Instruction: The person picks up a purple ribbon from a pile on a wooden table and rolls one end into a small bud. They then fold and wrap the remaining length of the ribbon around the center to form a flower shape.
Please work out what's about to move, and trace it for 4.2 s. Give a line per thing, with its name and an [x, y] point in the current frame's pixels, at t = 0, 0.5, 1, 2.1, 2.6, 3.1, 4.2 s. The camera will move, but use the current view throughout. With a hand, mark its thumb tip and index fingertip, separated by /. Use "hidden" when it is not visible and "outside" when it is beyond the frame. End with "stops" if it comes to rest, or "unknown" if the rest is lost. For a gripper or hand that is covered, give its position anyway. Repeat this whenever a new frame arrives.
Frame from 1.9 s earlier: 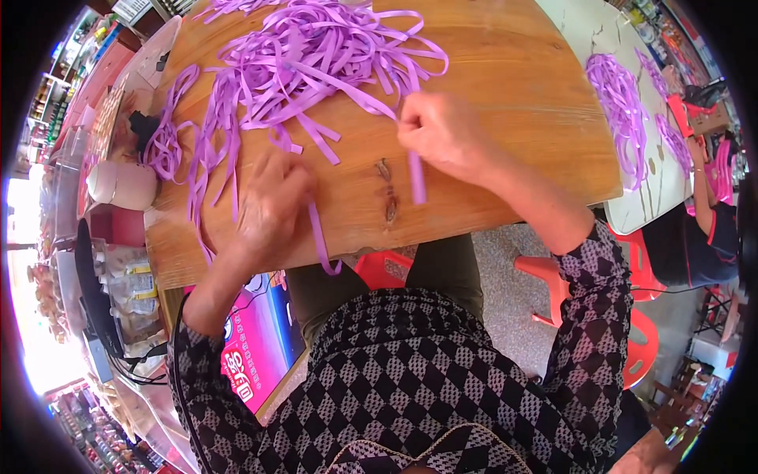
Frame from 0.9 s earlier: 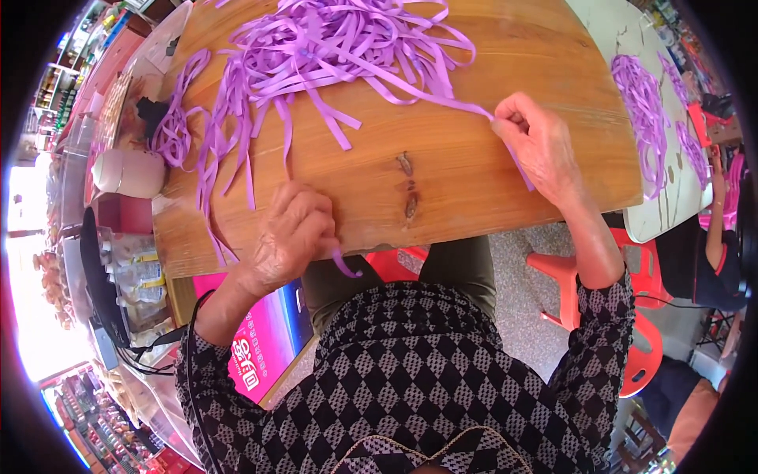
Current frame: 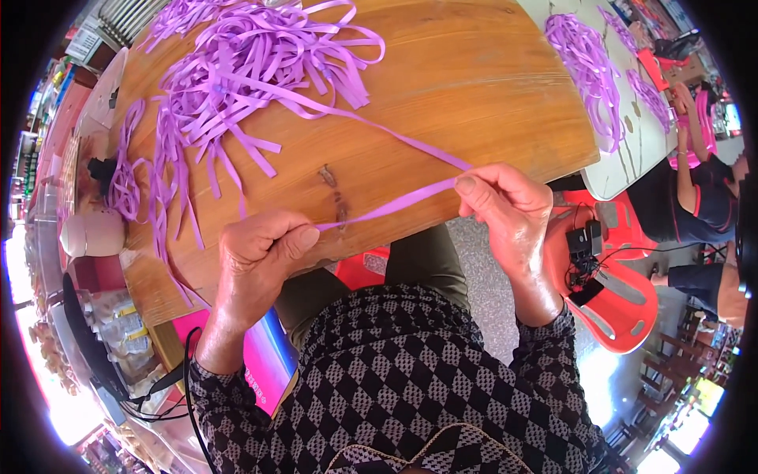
purple ribbon being knotted: [379, 211] [345, 227] [354, 217] [330, 242] [344, 241] [337, 250] [336, 245]
left hand: [317, 234]/[311, 239] [315, 234]/[313, 237] [296, 233]/[299, 242] [347, 244]/[334, 226] [336, 239]/[334, 247] [331, 240]/[327, 235] [325, 235]/[332, 241]
right hand: [465, 179]/[460, 181] [363, 243]/[360, 205] [439, 205]/[446, 200] [348, 229]/[346, 219] [346, 252]/[347, 213] [345, 243]/[344, 229] [337, 259]/[338, 230]

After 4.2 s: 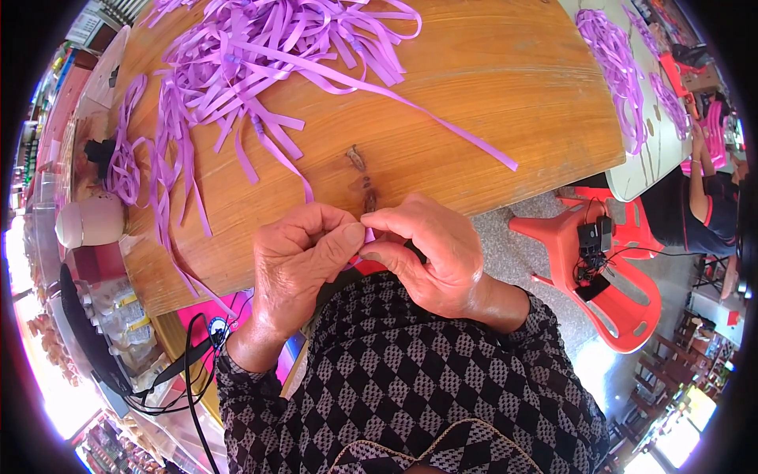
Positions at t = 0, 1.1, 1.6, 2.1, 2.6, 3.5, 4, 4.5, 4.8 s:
purple ribbon being knotted: [366, 237] [360, 242] [384, 230] [383, 238] [368, 241] [390, 247] stops
left hand: [353, 225]/[358, 231] [343, 265]/[370, 229] [361, 274]/[389, 213] [365, 256]/[360, 249] [358, 249]/[355, 195] [385, 247]/[385, 239] [386, 246]/[388, 236] [389, 247]/[391, 241] [390, 253]/[387, 247]
right hand: [365, 251]/[370, 221] [380, 238]/[386, 230] [398, 232]/[405, 225] [390, 234]/[402, 227] [395, 235]/[401, 233] [397, 252]/[404, 238] [399, 254]/[406, 238] [401, 256]/[408, 242] [396, 259]/[406, 246]

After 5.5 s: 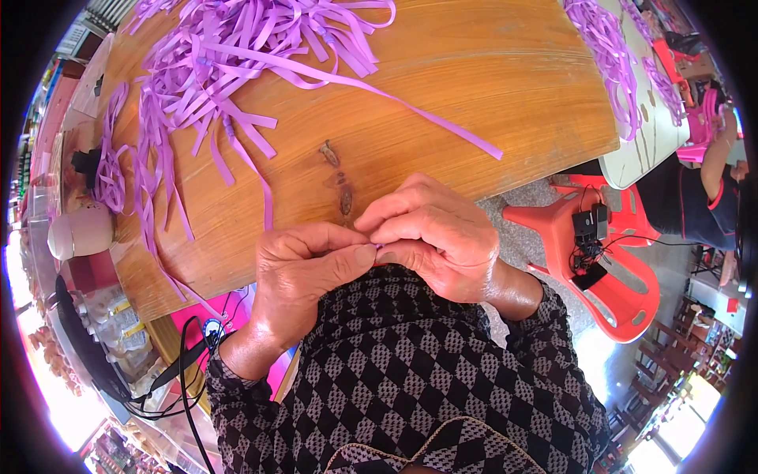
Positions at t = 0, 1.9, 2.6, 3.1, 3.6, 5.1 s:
purple ribbon being knotted: [375, 246] [374, 263] [360, 275] [362, 291] [356, 280] [236, 319]
left hand: [372, 250]/[369, 241] [358, 268]/[362, 260] [348, 273]/[348, 269] [355, 304]/[348, 299] [351, 283]/[352, 281] [131, 351]/[155, 362]
right hand: [375, 255]/[379, 234] [373, 278]/[377, 255] [365, 292]/[370, 266] [386, 296]/[382, 277] [375, 282]/[356, 254] [304, 313]/[272, 275]

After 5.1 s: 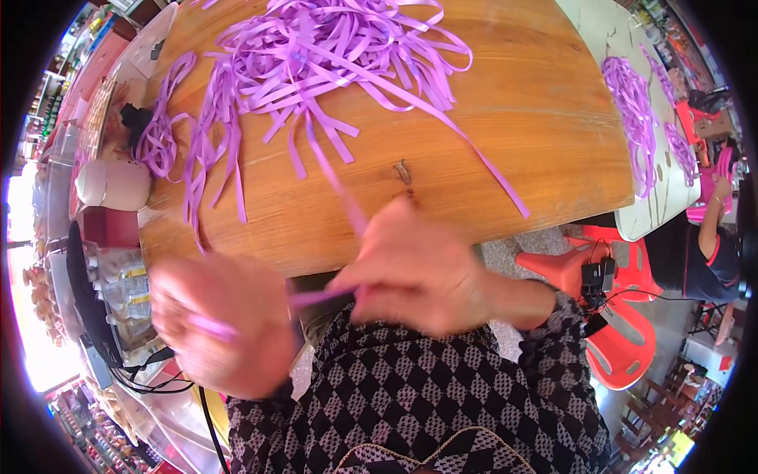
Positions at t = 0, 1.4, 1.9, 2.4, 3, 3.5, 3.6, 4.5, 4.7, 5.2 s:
purple ribbon being knotted: [317, 296] [449, 212] [422, 245] [410, 238] [401, 243] [413, 238] [415, 239] [415, 241] [416, 241] [417, 247]
left hand: [199, 308]/[222, 325] [391, 221]/[378, 232] [412, 227]/[417, 235] [418, 254]/[418, 229] [398, 240]/[393, 236] [404, 224]/[409, 237] [408, 226]/[412, 239] [406, 233]/[409, 240] stops
right hand: [367, 305]/[348, 266] [514, 215]/[515, 213] [433, 266]/[439, 257] [429, 232]/[427, 218] [414, 262]/[412, 245] [418, 261]/[429, 232] [420, 262]/[427, 236] [419, 258]/[433, 235] stops

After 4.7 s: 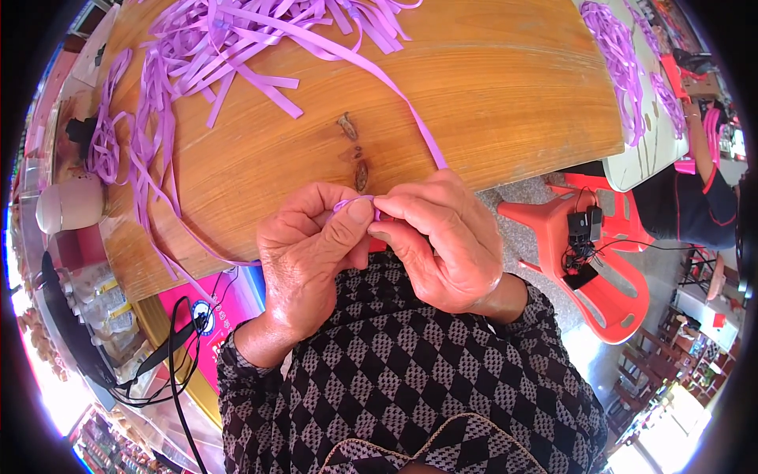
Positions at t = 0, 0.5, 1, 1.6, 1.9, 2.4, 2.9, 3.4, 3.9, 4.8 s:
purple ribbon being knotted: [371, 206] [373, 213] [372, 215] [371, 238] [392, 257] [390, 244] [384, 225] [384, 235] [389, 226] [393, 237]
left hand: [357, 199]/[364, 204] [362, 202]/[365, 209] [351, 210]/[368, 206] [339, 257]/[332, 197] [293, 259]/[281, 208] [361, 266]/[376, 204] [378, 245]/[371, 201] [373, 244]/[376, 226] [378, 238]/[380, 220] [382, 243]/[382, 234]
right hand: [378, 220]/[391, 196] [378, 223]/[393, 200] [397, 220]/[399, 207] [404, 226]/[409, 218] [420, 253]/[422, 247] [419, 232]/[425, 223] [406, 225]/[404, 220] [403, 233]/[403, 221] [405, 232]/[413, 215] [401, 245]/[414, 224]

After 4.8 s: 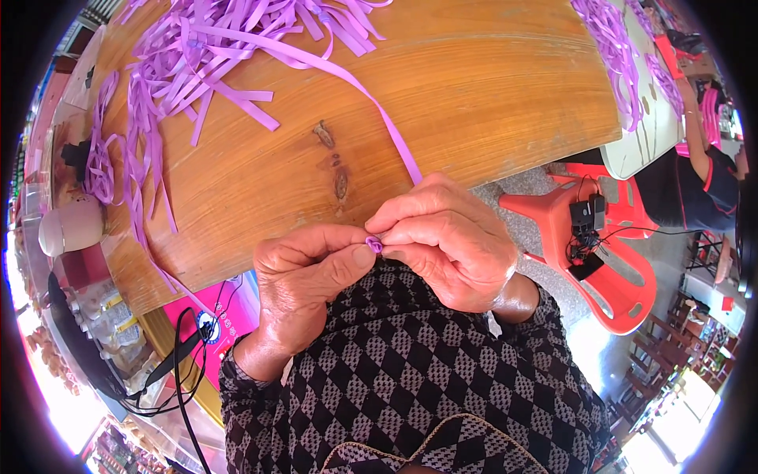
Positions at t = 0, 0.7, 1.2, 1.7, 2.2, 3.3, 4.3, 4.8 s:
purple ribbon being knotted: [374, 244] [380, 246] [385, 251] [390, 256] [392, 250] [400, 293] [394, 299] [390, 280]
left hand: [365, 250]/[365, 241] [371, 255]/[373, 244] [381, 256]/[385, 245] [386, 262]/[390, 260] [379, 253]/[381, 247] [384, 286]/[379, 289] [387, 290]/[384, 293] [375, 274]/[372, 272]
right hand: [382, 252]/[392, 231] [384, 263]/[380, 231] [387, 255]/[396, 241] [390, 255]/[405, 238] [389, 267]/[397, 237] [394, 296]/[405, 289] [404, 303]/[413, 294] [397, 306]/[397, 267]

